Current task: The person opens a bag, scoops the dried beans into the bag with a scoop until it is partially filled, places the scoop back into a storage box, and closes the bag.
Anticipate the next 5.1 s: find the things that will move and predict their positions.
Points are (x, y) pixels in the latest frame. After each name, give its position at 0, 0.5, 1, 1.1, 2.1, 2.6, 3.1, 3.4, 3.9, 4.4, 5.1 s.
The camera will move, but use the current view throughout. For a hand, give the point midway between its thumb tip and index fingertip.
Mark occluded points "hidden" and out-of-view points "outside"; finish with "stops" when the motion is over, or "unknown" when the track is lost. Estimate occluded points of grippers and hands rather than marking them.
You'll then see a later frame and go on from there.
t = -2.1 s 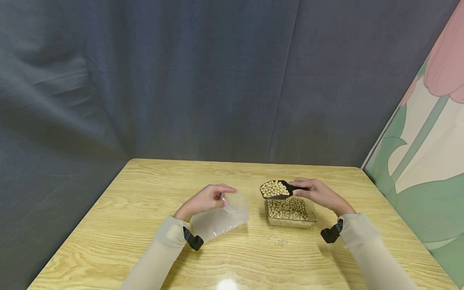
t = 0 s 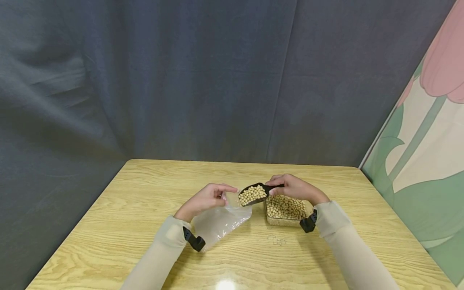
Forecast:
black plastic scoop: (256, 193) (255, 193) (255, 193) (255, 193) (255, 193) (255, 193) (255, 193) (255, 193) (255, 192) (263, 187) (285, 190)
right hand: (272, 190) (271, 189) (270, 189) (270, 189) (270, 189) (269, 188) (268, 190) (268, 190) (269, 188) (279, 185) (300, 187)

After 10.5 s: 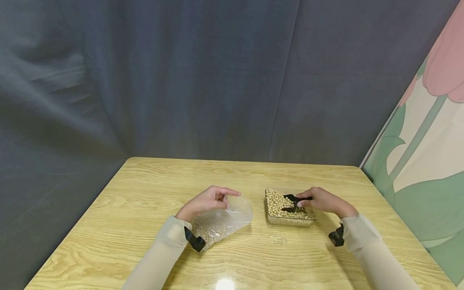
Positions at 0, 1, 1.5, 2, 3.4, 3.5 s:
right hand: (301, 202) (304, 199) (304, 198) (305, 197) stops

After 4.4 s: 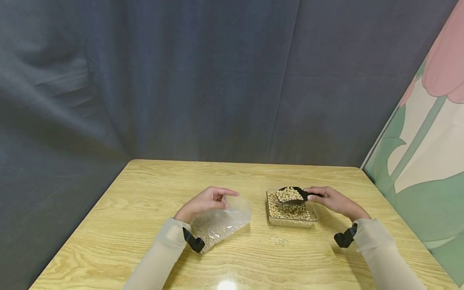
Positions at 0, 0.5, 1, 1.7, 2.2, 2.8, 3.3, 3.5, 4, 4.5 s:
black plastic scoop: (294, 195) (290, 191) (280, 191) (267, 192) (259, 195) (256, 196) stops

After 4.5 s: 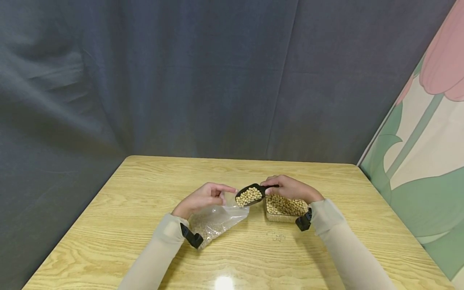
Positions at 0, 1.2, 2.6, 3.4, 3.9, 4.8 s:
black plastic scoop: (252, 194) (252, 194) (252, 195) (251, 194) (259, 190) (285, 186)
right hand: (268, 189) (267, 189) (265, 190) (265, 190) (274, 186) (300, 181)

